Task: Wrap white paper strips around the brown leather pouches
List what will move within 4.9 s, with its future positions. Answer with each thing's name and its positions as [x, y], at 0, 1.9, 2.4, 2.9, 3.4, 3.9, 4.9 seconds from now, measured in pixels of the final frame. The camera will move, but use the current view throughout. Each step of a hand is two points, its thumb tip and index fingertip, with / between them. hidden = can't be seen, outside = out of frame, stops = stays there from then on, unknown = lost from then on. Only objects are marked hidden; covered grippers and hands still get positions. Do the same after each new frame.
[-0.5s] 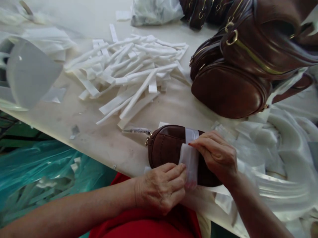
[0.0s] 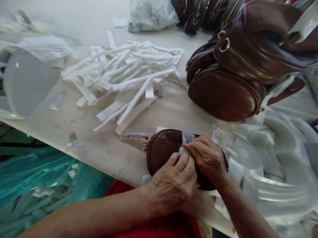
brown leather pouch: [181, 157] hidden [187, 165] [187, 162] [182, 160] [184, 160] [186, 166]
wide translucent white strip: [187, 145] hidden [198, 165] [190, 157] [188, 155] [189, 154] [197, 164]
right hand: [187, 146]/[187, 153] outside outside [281, 217]/[263, 211] [189, 141]/[191, 147] [185, 133]/[188, 132] outside

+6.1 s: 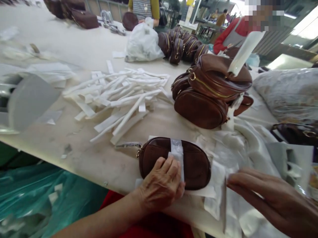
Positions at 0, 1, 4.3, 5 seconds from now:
wide translucent white strip: [177, 157] [176, 157] [177, 170] [177, 170]
left hand: [183, 182]/[182, 165] [183, 180]/[181, 166] outside/[254, 237] [284, 233]/outside

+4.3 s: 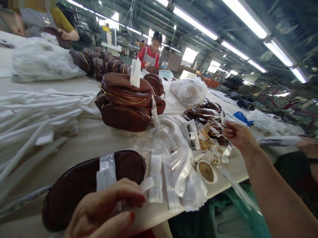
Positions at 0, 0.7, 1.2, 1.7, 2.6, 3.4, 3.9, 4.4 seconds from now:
brown hang tag with string: [221, 127] [157, 213] outside outside [88, 211] [65, 166] [57, 205] [72, 214]
white hang tag with string: [223, 119] [198, 208] [169, 171] [136, 179] hidden hidden hidden hidden
left hand: [126, 202]/[139, 200] [163, 181]/[167, 180] [131, 173]/[130, 170] [108, 151]/[109, 147] [79, 104]/[83, 100] [70, 115]/[72, 111] [74, 142]/[85, 141] outside/[7, 197]
right hand: [224, 122]/[229, 125] [169, 175]/[167, 173] [156, 160]/[156, 159] [141, 167]/[145, 163] [99, 219]/[102, 192] unknown

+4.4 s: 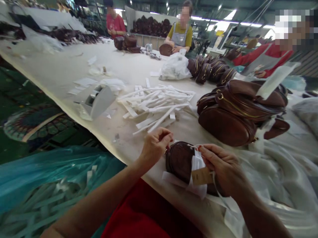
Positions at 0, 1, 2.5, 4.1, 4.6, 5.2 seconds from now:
brown leather pouch: [191, 167] [196, 171] [195, 171] hidden [165, 152] [184, 168]
wide translucent white strip: [198, 173] [199, 175] [198, 174] hidden hidden [191, 171]
brown hang tag with string: [201, 176] [185, 152] [186, 154] hidden hidden hidden
left hand: [173, 138]/[174, 140] [162, 150]/[166, 147] [165, 149]/[164, 150] unknown
right hand: [199, 148]/[194, 151] [162, 142]/[169, 148] [164, 142]/[168, 148] unknown

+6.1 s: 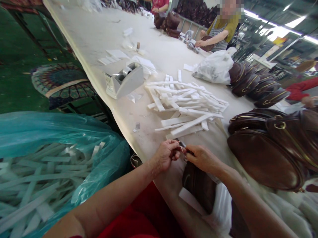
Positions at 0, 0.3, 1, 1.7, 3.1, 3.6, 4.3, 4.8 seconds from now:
brown leather pouch: [216, 197] [216, 198] [219, 204] [219, 204] [243, 216] hidden hidden hidden
wide translucent white strip: [223, 207] [223, 204] [222, 214] [222, 214] [268, 233] hidden hidden hidden
brown hang tag with string: hidden [212, 172] [202, 164] [191, 151] hidden hidden hidden hidden
brown leather pouch: [296, 136] [296, 136] [296, 136] [296, 136] [296, 136] [296, 136] [296, 136] [312, 139]
left hand: [180, 142]/[177, 145] [181, 144]/[180, 144] [183, 148]/[182, 142] [191, 159]/[196, 143] unknown
right hand: [186, 153]/[186, 159] [187, 159]/[187, 159] [203, 171]/[196, 157] [191, 154]/[189, 151] [262, 231]/[248, 209] unknown

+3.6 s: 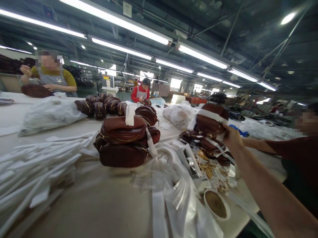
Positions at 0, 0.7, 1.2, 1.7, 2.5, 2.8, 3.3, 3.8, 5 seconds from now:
brown leather pouch: [123, 130] [123, 130] [129, 128] [125, 128] outside outside outside outside outside
right hand: [220, 126]/[220, 126] [147, 130]/[147, 129] [121, 141]/[124, 130] [123, 128]/[123, 131] outside outside outside outside outside

